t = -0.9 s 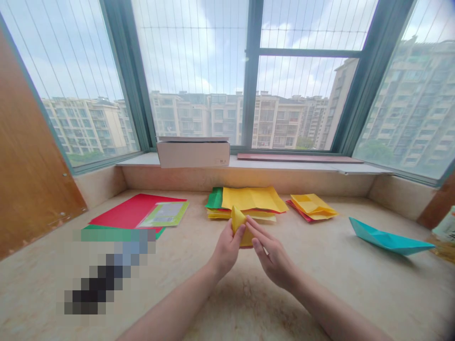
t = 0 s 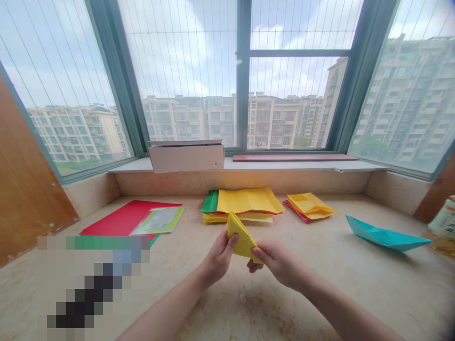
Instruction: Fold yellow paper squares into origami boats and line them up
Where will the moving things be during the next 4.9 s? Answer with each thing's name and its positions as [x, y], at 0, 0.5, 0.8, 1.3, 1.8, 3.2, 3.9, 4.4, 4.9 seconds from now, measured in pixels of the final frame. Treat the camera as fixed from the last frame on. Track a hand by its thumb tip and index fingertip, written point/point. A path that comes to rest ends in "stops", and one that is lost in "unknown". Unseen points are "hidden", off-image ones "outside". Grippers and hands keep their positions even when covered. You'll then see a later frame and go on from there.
yellow origami paper boat: [242, 238] [237, 229] [239, 230] [240, 228] [239, 228] [238, 238] [243, 253] [243, 242] [239, 232]
left hand: [238, 233]/[240, 234] [238, 224]/[236, 226] [241, 227]/[239, 230] [242, 230]/[241, 230] [242, 233]/[241, 232] [238, 236]/[236, 243] [241, 251]/[238, 254] [244, 243]/[242, 249] [237, 227]/[240, 234]
right hand: [252, 248]/[249, 265] [252, 243]/[243, 238] [253, 238]/[247, 246] [259, 232]/[255, 245] [259, 232]/[257, 253] [251, 246]/[251, 274] [250, 286]/[256, 296] [252, 270]/[257, 285] [261, 233]/[250, 259]

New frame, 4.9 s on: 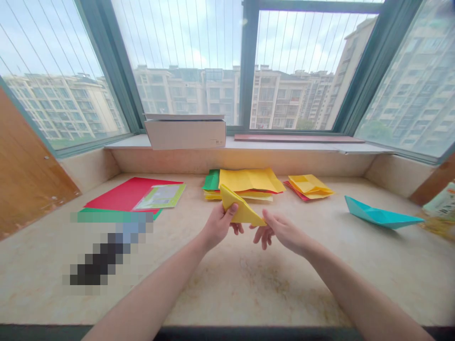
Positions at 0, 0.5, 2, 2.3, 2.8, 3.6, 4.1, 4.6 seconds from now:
yellow origami paper boat: [240, 208] [243, 213] [242, 215] [248, 227] [253, 212] [253, 208] [251, 218] [249, 212]
left hand: [239, 203]/[241, 210] [243, 210]/[243, 217] [234, 207]/[238, 225] [239, 209]/[241, 233] [243, 213]/[246, 198] [256, 223]/[254, 200] [249, 222]/[250, 199] [247, 213]/[246, 195]
right hand: [262, 210]/[250, 232] [256, 235]/[251, 250] [247, 237]/[256, 263] [253, 225]/[252, 242] [258, 212]/[260, 226] [254, 219]/[250, 215] [257, 221]/[253, 220] [262, 214]/[256, 203]

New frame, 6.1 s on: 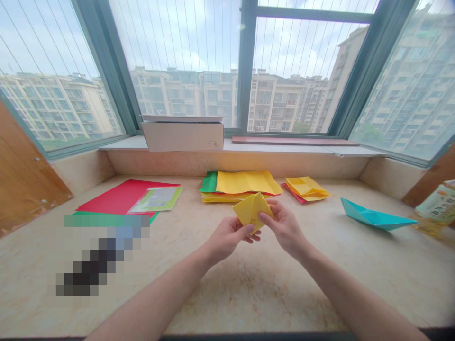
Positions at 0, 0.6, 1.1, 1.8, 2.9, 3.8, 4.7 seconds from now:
yellow origami paper boat: [253, 211] [254, 211] [255, 211] [252, 228] [257, 222] [264, 222] [263, 206]
left hand: [257, 225]/[260, 225] [258, 227]/[259, 229] [257, 224]/[258, 227] [254, 226]/[250, 219] [246, 217]/[241, 215] [259, 236]/[259, 207] [255, 227]/[263, 225]
right hand: [260, 215]/[260, 205] [256, 217]/[254, 218] [258, 217]/[255, 223] [252, 226]/[253, 227] [277, 202]/[266, 207] [297, 194]/[286, 201] [269, 216]/[266, 203]

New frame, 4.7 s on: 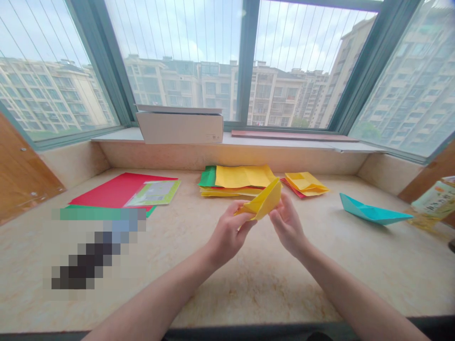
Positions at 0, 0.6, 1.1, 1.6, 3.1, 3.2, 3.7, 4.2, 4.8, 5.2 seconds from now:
yellow origami paper boat: [263, 201] [258, 206] [258, 215] [259, 213] [273, 197] [274, 195] [269, 199] [253, 207] [259, 216] [258, 218]
left hand: [255, 222]/[263, 220] [256, 218]/[257, 228] [266, 233]/[260, 228] [260, 219]/[260, 232] [258, 220]/[261, 227] [257, 219]/[257, 227] [260, 225]/[262, 230] [256, 217]/[259, 216] [255, 214]/[261, 209] [255, 214]/[254, 210]
right hand: [270, 211]/[267, 197] [260, 211]/[258, 208] [265, 202]/[267, 218] [257, 213]/[260, 232] [263, 205]/[261, 213] [267, 200]/[263, 208] [279, 195]/[265, 198] [262, 210]/[248, 208] [260, 204]/[254, 202] [260, 206]/[255, 207]

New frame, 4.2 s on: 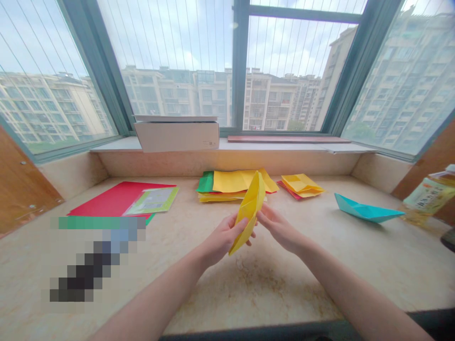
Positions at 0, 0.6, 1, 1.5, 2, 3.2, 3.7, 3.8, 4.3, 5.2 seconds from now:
yellow origami paper boat: [250, 210] [256, 219] [255, 221] [258, 225] [260, 221] [260, 212] [255, 209] [245, 208] [248, 229] [248, 227]
left hand: [252, 220]/[256, 219] [251, 217]/[257, 212] [252, 217]/[251, 214] [254, 221]/[252, 224] [249, 216]/[258, 219] [250, 227]/[260, 215] [259, 231]/[252, 212] [249, 218]/[243, 208] [246, 219]/[254, 215] [249, 223]/[250, 227]
right hand: [258, 213]/[245, 212] [256, 208]/[251, 206] [257, 210]/[252, 211] [253, 215]/[251, 216] [258, 209]/[252, 209] [250, 229]/[242, 223] [254, 225]/[246, 217] [251, 225]/[245, 212] [252, 217]/[247, 204] [253, 216]/[245, 213]

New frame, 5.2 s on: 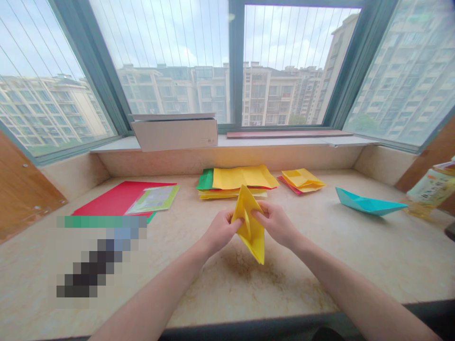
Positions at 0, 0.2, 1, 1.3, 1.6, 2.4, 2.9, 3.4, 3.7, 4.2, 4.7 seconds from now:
yellow origami paper boat: [248, 224] [245, 223] [244, 216] [245, 212] [245, 213] [245, 214] [236, 200] [243, 203] [244, 215] stops
left hand: [248, 220]/[250, 223] [245, 218]/[248, 223] [240, 212]/[245, 213] [241, 210]/[247, 210] [241, 209]/[248, 209] [239, 206]/[247, 204] [229, 200]/[227, 190] [220, 194]/[223, 193] [220, 196]/[224, 195] [223, 197]/[228, 201] [218, 196]/[225, 200]
right hand: [252, 212]/[245, 210] [250, 217]/[244, 216] [253, 210]/[247, 205] [252, 207]/[247, 206] [253, 206]/[247, 205] [256, 201]/[249, 201] [248, 220]/[245, 198] [264, 199]/[266, 183] [269, 202]/[262, 194] [259, 210]/[250, 208] [255, 217]/[242, 212]

